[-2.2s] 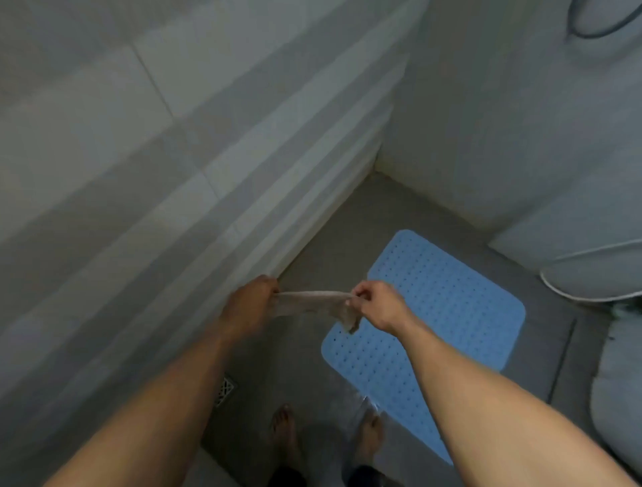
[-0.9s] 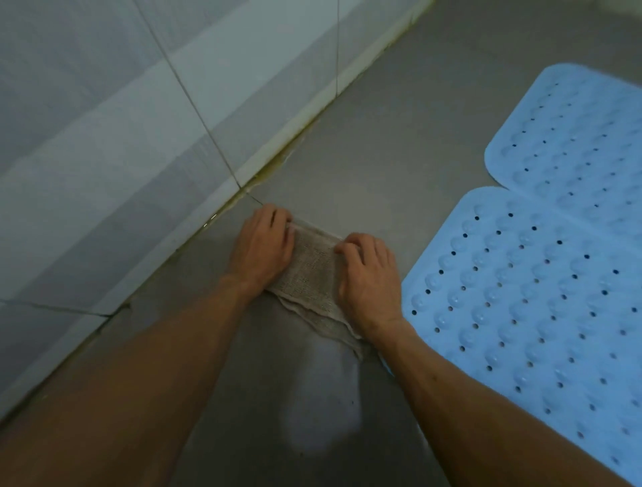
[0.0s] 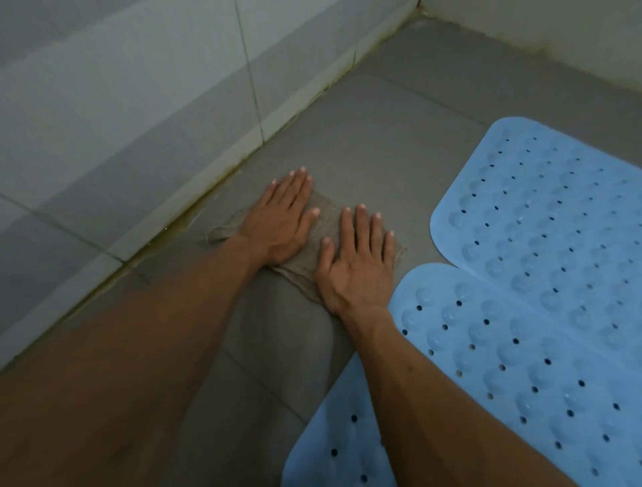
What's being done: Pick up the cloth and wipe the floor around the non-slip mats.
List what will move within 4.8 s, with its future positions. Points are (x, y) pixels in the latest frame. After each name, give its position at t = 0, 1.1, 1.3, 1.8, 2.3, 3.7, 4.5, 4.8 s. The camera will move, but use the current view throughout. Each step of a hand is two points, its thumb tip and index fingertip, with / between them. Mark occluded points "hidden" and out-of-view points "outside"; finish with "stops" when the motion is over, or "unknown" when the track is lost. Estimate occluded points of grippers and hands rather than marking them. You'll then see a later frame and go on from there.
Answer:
grey-brown cleaning cloth: (313, 244) (335, 208) (358, 177) (446, 93) (467, 80) outside outside outside
left hand: (314, 208)/(307, 175) (337, 177)/(328, 151) (352, 152)/(345, 127) (451, 63)/(439, 45) (471, 58)/(447, 53) outside outside outside
right hand: (331, 240)/(352, 210) (352, 208)/(372, 184) (369, 179)/(386, 155) (468, 78)/(475, 63) (493, 70)/(496, 52) outside outside outside

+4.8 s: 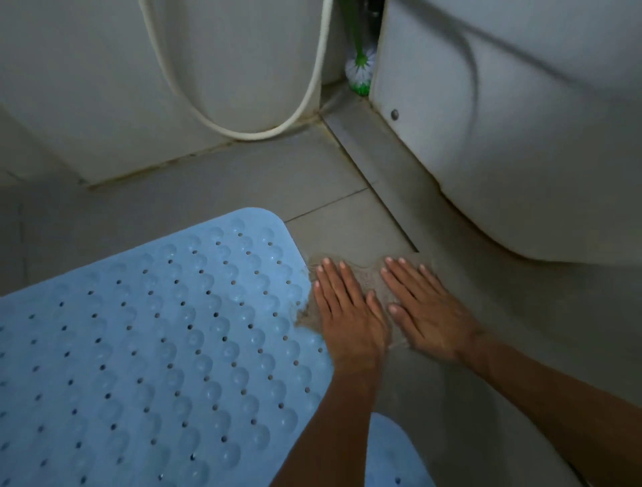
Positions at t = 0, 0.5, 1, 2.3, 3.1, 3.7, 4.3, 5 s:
grey-brown cleaning cloth: (371, 293) (395, 322) (410, 352) outside outside outside outside outside
left hand: (366, 293)/(335, 269) (386, 319)/(354, 290) (403, 353)/(371, 322) outside outside outside outside outside
right hand: (395, 303)/(389, 267) (412, 333)/(407, 292) (429, 364)/(421, 319) outside outside outside outside outside

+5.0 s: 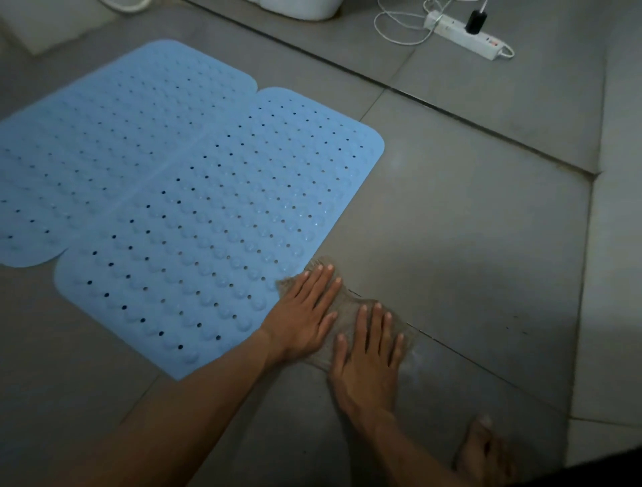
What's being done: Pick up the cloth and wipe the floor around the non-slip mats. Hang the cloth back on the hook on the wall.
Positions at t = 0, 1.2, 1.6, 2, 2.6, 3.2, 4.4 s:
grey-brown cleaning cloth: (343, 319) (244, 121) outside hidden hidden hidden hidden
left hand: (332, 310)/(332, 279) (220, 144)/(220, 118) outside unknown
right hand: (343, 337)/(366, 311) (280, 115)/(277, 95) outside unknown

